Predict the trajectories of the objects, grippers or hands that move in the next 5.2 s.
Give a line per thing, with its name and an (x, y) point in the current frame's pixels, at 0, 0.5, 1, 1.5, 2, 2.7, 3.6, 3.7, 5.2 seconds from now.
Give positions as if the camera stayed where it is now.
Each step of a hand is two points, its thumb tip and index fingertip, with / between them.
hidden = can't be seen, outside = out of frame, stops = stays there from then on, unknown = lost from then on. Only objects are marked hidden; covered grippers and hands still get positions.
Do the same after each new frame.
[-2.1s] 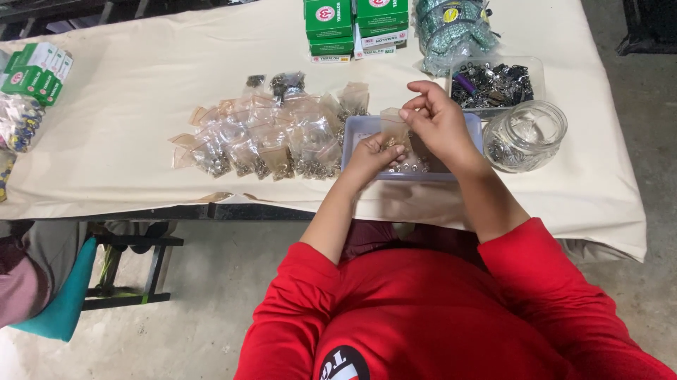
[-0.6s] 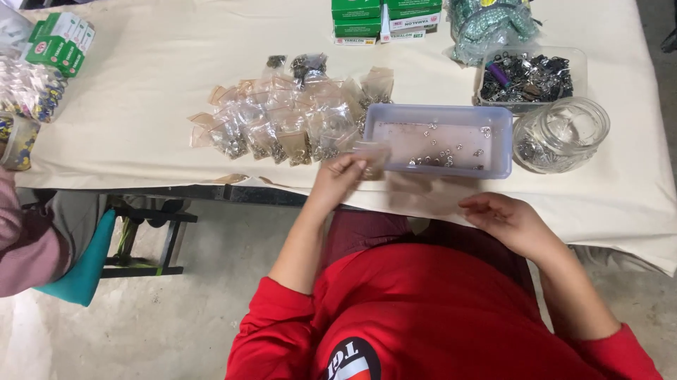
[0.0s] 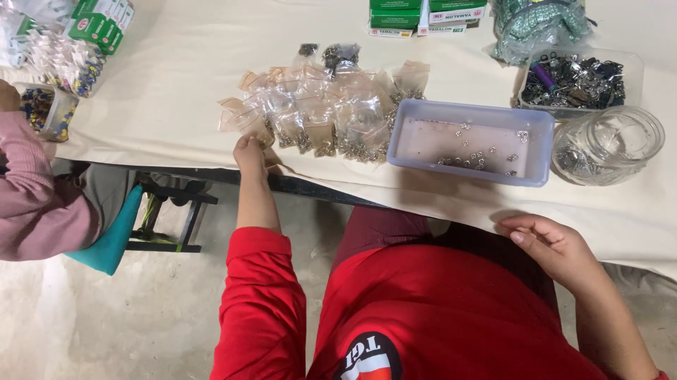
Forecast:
small clear zip bag of metal parts: hidden hidden hidden (237, 113) (242, 114) (355, 143) (444, 209) (445, 209) (425, 225)
left hand: (252, 143)/(256, 132) (276, 131)/(259, 125) (257, 138)/(251, 127) (246, 129)/(238, 120) (222, 107)/(229, 109) (341, 133)/(342, 137) (443, 207)/(439, 204) (442, 208)/(441, 204) (436, 218)/(444, 215)
right hand: (515, 236)/(502, 227) (510, 238)/(499, 228) (511, 240)/(500, 230) (510, 243)/(500, 232) (505, 246)/(495, 235) (489, 236)/(477, 223) (470, 210)/(469, 191) (466, 212)/(464, 196) (470, 191)/(460, 188)

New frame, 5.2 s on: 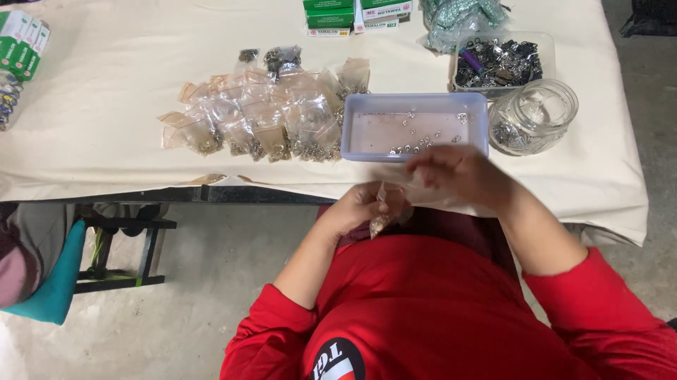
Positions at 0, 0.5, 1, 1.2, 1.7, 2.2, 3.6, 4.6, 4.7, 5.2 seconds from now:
small clear zip bag of metal parts: (382, 211) (351, 107) (376, 111) (381, 112) (384, 120) (384, 118) (389, 122) stops
left hand: (391, 203)/(399, 199) (361, 106)/(353, 83) (391, 113)/(382, 95) (394, 117)/(386, 97) (395, 125)/(387, 104) (394, 122)/(386, 104) (398, 132)/(389, 109) stops
right hand: (419, 172)/(410, 170) (412, 145)/(414, 148) (424, 140)/(425, 143) (424, 150)/(437, 145) (425, 145)/(423, 140) (471, 130)/(467, 125) (411, 110)/(399, 99) (402, 109)/(391, 102) (402, 108)/(390, 102) (437, 130)/(434, 129)

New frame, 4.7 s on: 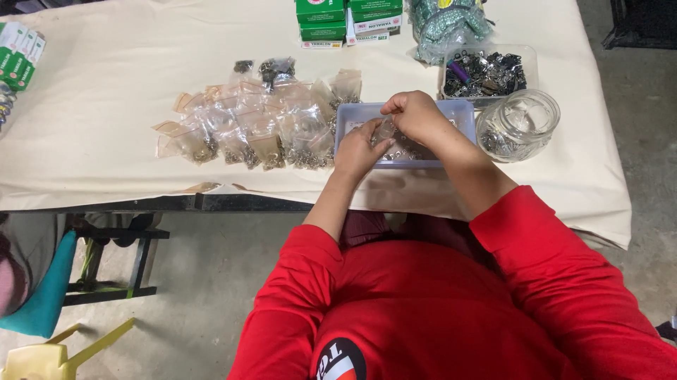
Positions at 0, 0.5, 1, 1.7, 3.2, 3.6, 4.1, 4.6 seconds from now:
right hand: (395, 119)/(383, 114) (430, 140)/(427, 139) (402, 156)/(409, 152) (418, 128)/(417, 122) (439, 145)/(438, 145) (412, 124)/(412, 122) (398, 133)/(389, 132) (392, 120)/(389, 116)

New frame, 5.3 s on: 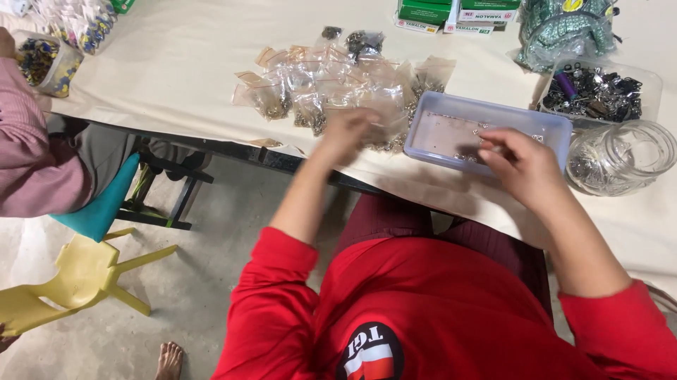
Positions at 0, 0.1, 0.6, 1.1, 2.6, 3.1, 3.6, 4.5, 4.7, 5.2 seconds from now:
small clear zip bag of metal parts: (372, 129) (332, 119) (280, 104) (289, 103) stops
small clear zip bag of metal parts: hidden hidden hidden hidden (378, 78) (434, 131) (453, 190) (452, 228) (454, 228) (464, 224)
left hand: (371, 119)/(379, 119) (318, 102)/(329, 101) (269, 112)/(268, 99) (285, 118)/(276, 102) (384, 69)/(383, 70) (442, 126)/(428, 123) (456, 193)/(447, 186) (450, 240)/(467, 229) (454, 236)/(474, 229) (457, 235)/(478, 220)
right hand: (483, 154)/(481, 135) (507, 166)/(504, 148) (555, 203)/(550, 187) (543, 211)/(536, 196) (510, 208)/(508, 196) (487, 189)/(483, 173) (460, 196)/(464, 186) (456, 239)/(456, 232) (456, 239)/(460, 237) (501, 151)/(495, 144)

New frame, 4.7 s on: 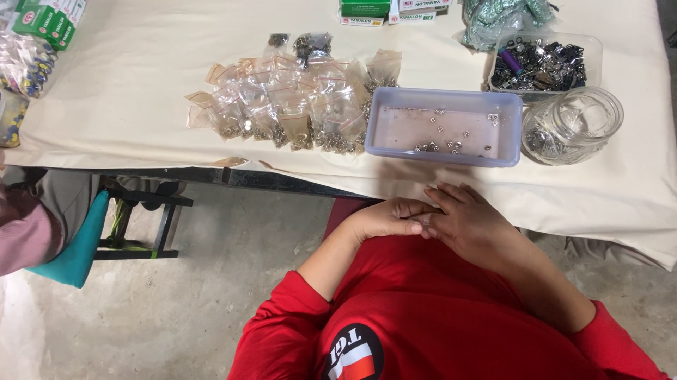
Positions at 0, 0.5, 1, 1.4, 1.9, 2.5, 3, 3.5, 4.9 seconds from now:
small clear zip bag of metal parts: (422, 221) (429, 216) (398, 118) (408, 111) (414, 113) (418, 116) stops
pinch of small silver metal pieces: hidden hidden hidden hidden hidden (466, 114) (444, 100) (438, 108) (428, 105)
left hand: (421, 230)/(441, 218) (423, 228)/(443, 209) (412, 132)/(408, 99) (421, 115)/(412, 92) (424, 120)/(415, 97) (431, 126)/(424, 102) (432, 128)/(424, 106) (431, 127)/(426, 109) (432, 127)/(424, 111)
right hand: (425, 230)/(431, 227) (462, 133)/(456, 127) (430, 147)/(436, 148) (444, 151)/(458, 146) (449, 152)/(445, 152) (468, 108)/(463, 99) (443, 106)/(438, 96) (442, 111)/(432, 101) (436, 104)/(424, 101)

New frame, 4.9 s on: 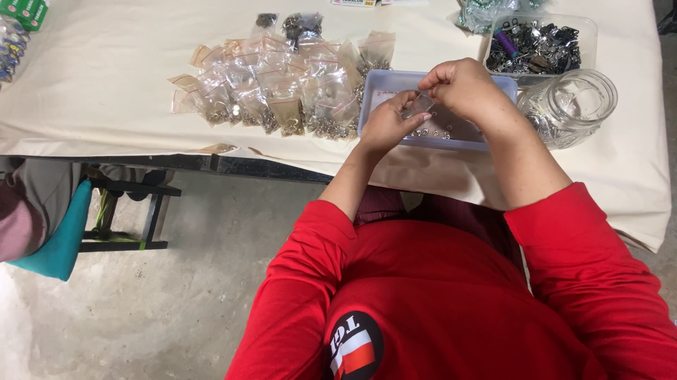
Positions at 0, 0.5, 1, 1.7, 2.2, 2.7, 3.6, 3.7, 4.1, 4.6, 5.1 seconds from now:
right hand: (432, 92)/(421, 88) (445, 118)/(440, 110) (440, 106)/(439, 105) (429, 133)/(428, 130) (458, 131)/(455, 128) (459, 124)/(458, 123) (439, 115)/(439, 109) (453, 100)/(456, 92) (453, 111)/(457, 108) (466, 134)/(462, 128) (466, 131)/(462, 129)

